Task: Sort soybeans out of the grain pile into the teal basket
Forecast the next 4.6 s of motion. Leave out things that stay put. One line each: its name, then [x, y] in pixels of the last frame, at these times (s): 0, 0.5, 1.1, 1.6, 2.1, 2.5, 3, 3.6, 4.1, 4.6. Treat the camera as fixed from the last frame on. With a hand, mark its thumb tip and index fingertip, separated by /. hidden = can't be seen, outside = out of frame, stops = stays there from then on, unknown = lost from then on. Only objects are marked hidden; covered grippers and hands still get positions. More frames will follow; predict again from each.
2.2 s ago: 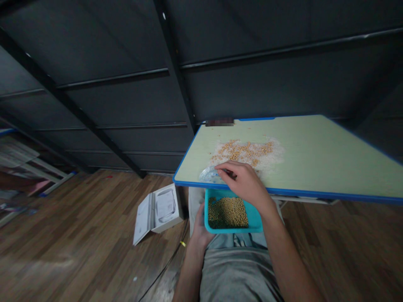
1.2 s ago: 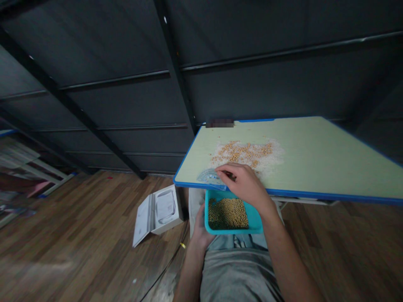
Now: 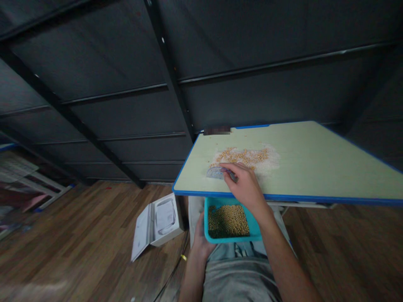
clear plastic protractor: [217, 172] [214, 174] [228, 164] [243, 164] [236, 181] [242, 165] [242, 165] [239, 170] [236, 174] [235, 179]
right hand: [227, 173]/[217, 165] [224, 175]/[216, 170] [240, 166]/[234, 159] [253, 164]/[250, 159] [244, 179]/[240, 177] [252, 164]/[247, 161] [251, 164]/[247, 161] [248, 168]/[244, 164] [246, 172]/[241, 168] [244, 176]/[239, 172]

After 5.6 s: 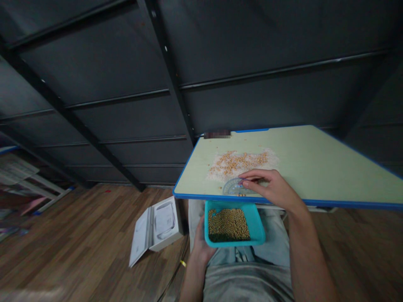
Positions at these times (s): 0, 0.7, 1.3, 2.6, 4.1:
clear plastic protractor: [235, 187] [235, 188] [235, 179] [233, 187] [240, 171]
right hand: [243, 183]/[238, 181] [242, 184]/[238, 181] [243, 177]/[239, 173] [240, 184]/[235, 181] [249, 170]/[244, 166]

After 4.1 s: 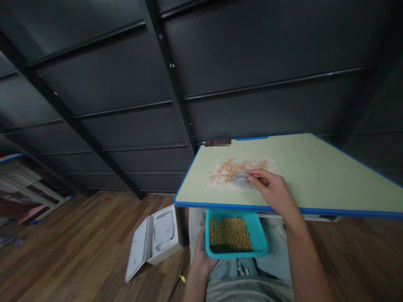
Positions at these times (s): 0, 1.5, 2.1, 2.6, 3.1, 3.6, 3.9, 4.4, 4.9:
clear plastic protractor: [241, 179] [240, 183] [239, 183] [239, 183] [239, 183] [239, 183] [239, 183] [244, 176] [250, 169]
right hand: [250, 177]/[245, 174] [248, 180]/[244, 177] [248, 180]/[243, 178] [248, 179]/[243, 178] [249, 179]/[243, 178] [248, 180]/[243, 178] [248, 180]/[243, 178] [253, 175]/[248, 172] [259, 171]/[255, 166]

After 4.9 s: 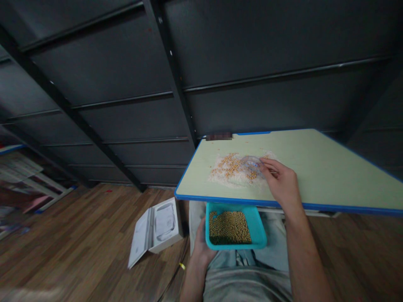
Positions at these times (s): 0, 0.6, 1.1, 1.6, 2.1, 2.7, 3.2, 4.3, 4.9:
clear plastic protractor: [251, 164] [244, 170] [241, 175] [236, 182] [236, 185] [235, 188] [235, 189] [241, 173] [238, 178]
right hand: [260, 165]/[257, 160] [253, 170]/[249, 165] [250, 174]/[245, 169] [247, 180]/[242, 175] [247, 182]/[241, 179] [246, 184]/[240, 182] [246, 186]/[240, 184] [252, 172]/[246, 168] [248, 177]/[243, 174]

